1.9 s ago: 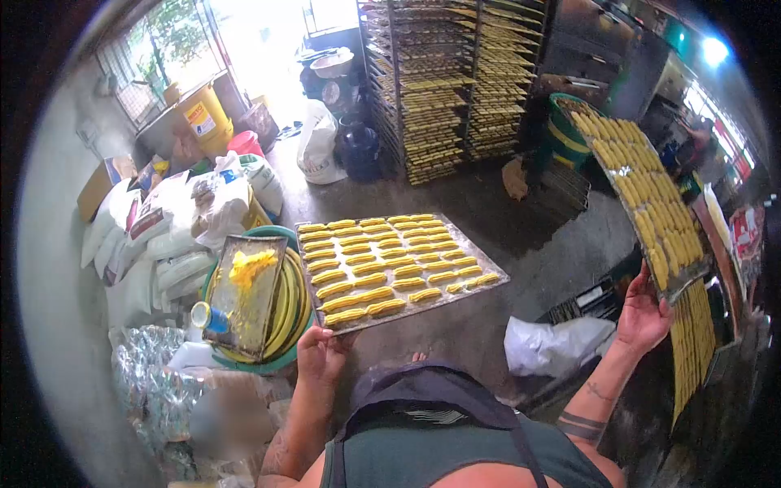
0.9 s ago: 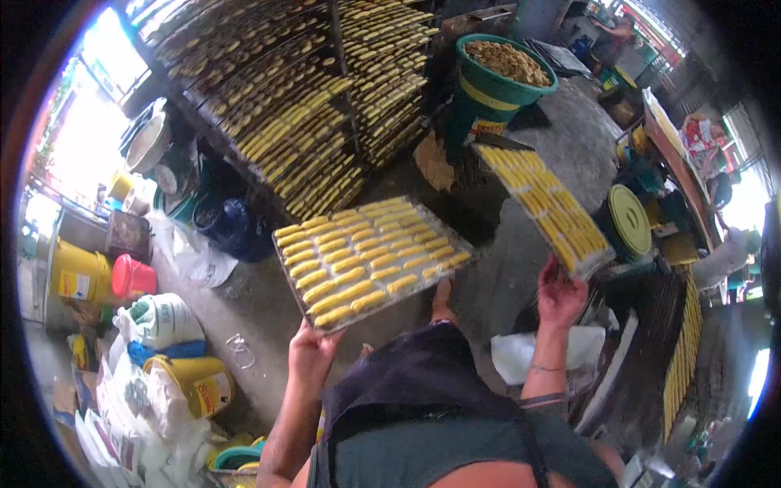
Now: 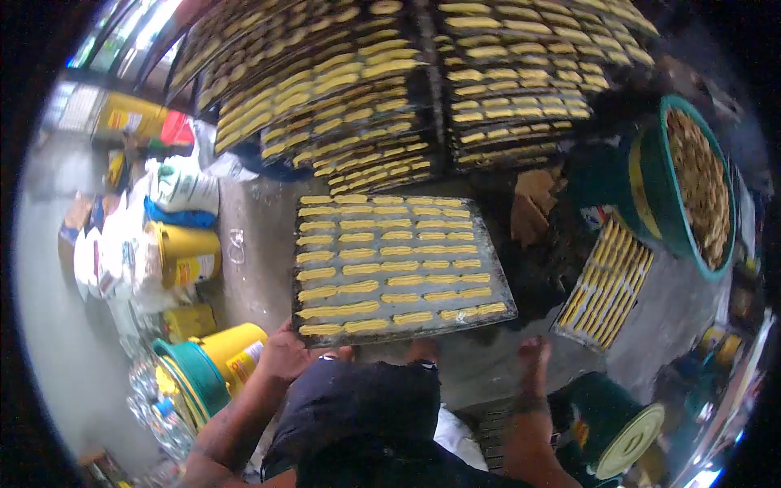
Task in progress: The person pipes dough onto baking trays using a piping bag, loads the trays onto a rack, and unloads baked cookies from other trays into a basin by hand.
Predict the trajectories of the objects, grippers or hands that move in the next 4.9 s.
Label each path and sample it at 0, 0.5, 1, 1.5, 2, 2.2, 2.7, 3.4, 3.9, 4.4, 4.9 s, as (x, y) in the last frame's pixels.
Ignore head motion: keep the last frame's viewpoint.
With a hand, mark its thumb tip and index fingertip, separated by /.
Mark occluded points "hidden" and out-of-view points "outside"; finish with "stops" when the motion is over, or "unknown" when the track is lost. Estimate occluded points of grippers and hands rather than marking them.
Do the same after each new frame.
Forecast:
baking tray of piped dough strips: (397, 266) (311, 249) (349, 243) (353, 246) (370, 247) (362, 241) (407, 243) (380, 228) (406, 232) (415, 238) (377, 227)
left hand: (315, 339)/(332, 318) (286, 336)/(306, 297) (279, 146)/(290, 140) (291, 131)/(297, 121) (316, 119)/(326, 109) (315, 111)/(325, 102) (323, 89)/(334, 81) (327, 85)/(339, 78) (331, 81)/(343, 75) (336, 78)/(347, 72) (297, 167)/(307, 159)
right hand: (535, 336)/(533, 332) (401, 323)/(399, 299) (389, 329)/(389, 314) (385, 334)/(391, 316) (389, 334)/(403, 314) (373, 329)/(397, 305) (426, 336)/(437, 318) (380, 313)/(415, 293) (408, 333)/(437, 312) (422, 348)/(438, 325) (415, 323)/(423, 301)

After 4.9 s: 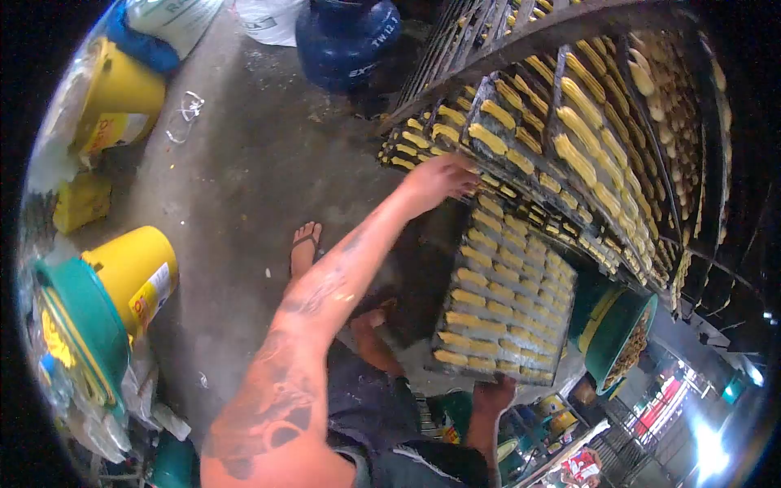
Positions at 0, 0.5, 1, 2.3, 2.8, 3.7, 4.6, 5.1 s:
baking tray of piped dough strips: (506, 296) (477, 226) (495, 221) (497, 182) (491, 179) stops
left hand: (467, 175)/(470, 169) (293, 311)/(291, 301) (335, 287)/(337, 279) (432, 184)/(423, 160) (342, 155)/(353, 154) (295, 172)/(309, 169) (188, 300)/(187, 299) (426, 354)/(423, 331)
right hand: (509, 376)/(507, 359) (478, 316)/(484, 295) (500, 284)/(498, 268) (518, 220)/(512, 214) (419, 244)/(411, 245) (175, 422)/(130, 331) (481, 404)/(477, 402) (493, 380)/(492, 376)

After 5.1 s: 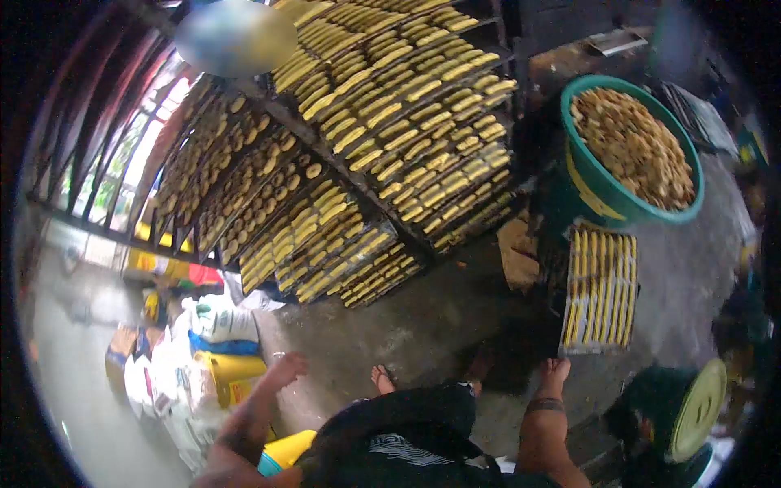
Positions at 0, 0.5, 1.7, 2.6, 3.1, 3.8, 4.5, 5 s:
baking tray of piped dough strips: (600, 290) (610, 298) (489, 416) (587, 316) (509, 360) stops
baking tray for round cookies: hidden hidden hidden hidden (236, 140) (247, 128) (392, 227) (544, 83)
left hand: (301, 369)/(307, 362) (343, 374)/(344, 359) (300, 389)/(302, 392) (333, 463)/(332, 458) (351, 472)/(356, 472) (238, 378)/(243, 371) (194, 344)/(196, 320) (539, 9)/(537, 5)
right hand: (563, 355)/(557, 352) (570, 361)/(575, 356) (499, 477)/(508, 464) (564, 360)/(559, 365) (481, 286)/(481, 291) (165, 205)/(169, 199) (290, 389)/(293, 340) (629, 120)/(624, 135)

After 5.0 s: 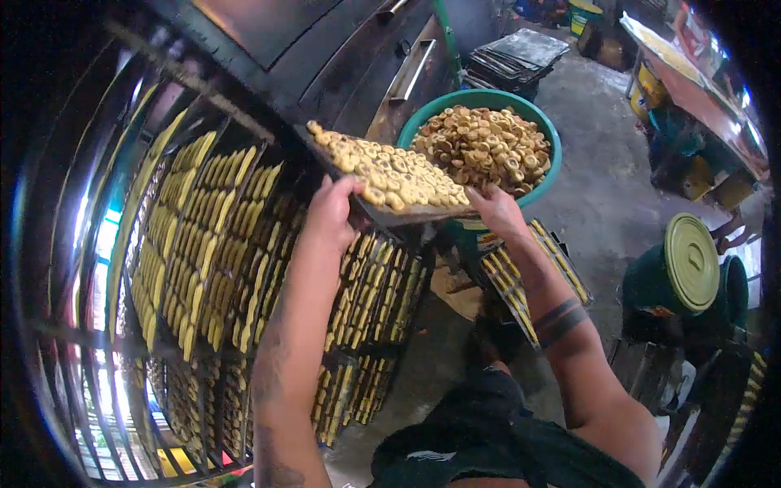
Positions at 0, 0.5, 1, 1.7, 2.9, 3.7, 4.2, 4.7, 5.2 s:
baking tray for round cookies: (388, 177) (419, 132) (379, 120) (391, 132) (394, 144) (386, 166) (379, 167) (362, 180) (346, 176)
left hand: (359, 183)/(354, 167) (430, 79)/(430, 86) (408, 88)/(409, 82) (406, 87)/(405, 81) (423, 122)/(411, 97) (403, 136)/(387, 114) (399, 145)/(377, 114) (373, 158)/(351, 119) (379, 153)/(354, 114)
right hand: (462, 196)/(465, 201) (451, 137)/(446, 127) (416, 117)/(412, 108) (441, 100)/(433, 97) (385, 79)/(384, 69) (451, 174)/(443, 159) (440, 160)/(433, 143) (432, 132)/(436, 122) (440, 163)/(438, 149)

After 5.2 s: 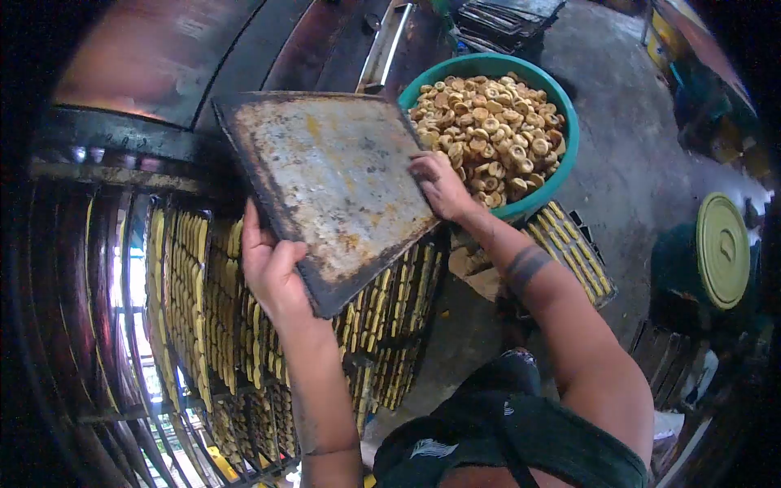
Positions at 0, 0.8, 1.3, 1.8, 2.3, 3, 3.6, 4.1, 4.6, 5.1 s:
baking tray for round cookies: (332, 189) (540, 356) (631, 312) (514, 454) (440, 485) hidden outside outside outside hidden
baking tray for round cookies: hidden hidden hidden (228, 418) (218, 405) (209, 400) (269, 460) (347, 446) (351, 485) (330, 433)
left hand: (295, 247)/(266, 191) (298, 373)/(260, 267) (456, 334)/(452, 308) (404, 479)/(400, 468) outside outside outside outside outside outside
right hand: (422, 175)/(418, 157) (583, 287)/(566, 283) (652, 412)/(657, 399) outside/(576, 487) outside/(488, 487) unknown

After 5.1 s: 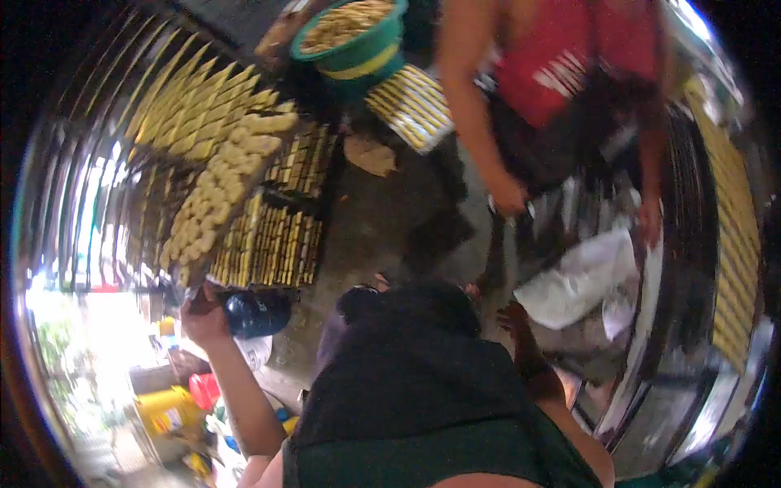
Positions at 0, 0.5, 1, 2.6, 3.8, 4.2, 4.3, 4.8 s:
baking tray for round cookies: (226, 189) (272, 176) (265, 152) (189, 181) outside (473, 478) hidden hidden
left hand: (191, 299)/(189, 282) (196, 263)/(198, 243) (203, 265)/(196, 241) (115, 298)/(103, 272) (224, 402)/(224, 384) (190, 441)/(189, 434) (192, 457)/(191, 448) (188, 438)/(185, 429)
right hand: (512, 308)/(507, 303) (333, 135)/(332, 141) (308, 157)/(313, 147) (180, 225)/(189, 197) outside outside/(476, 483) outside/(478, 487) (438, 475)/(431, 474)

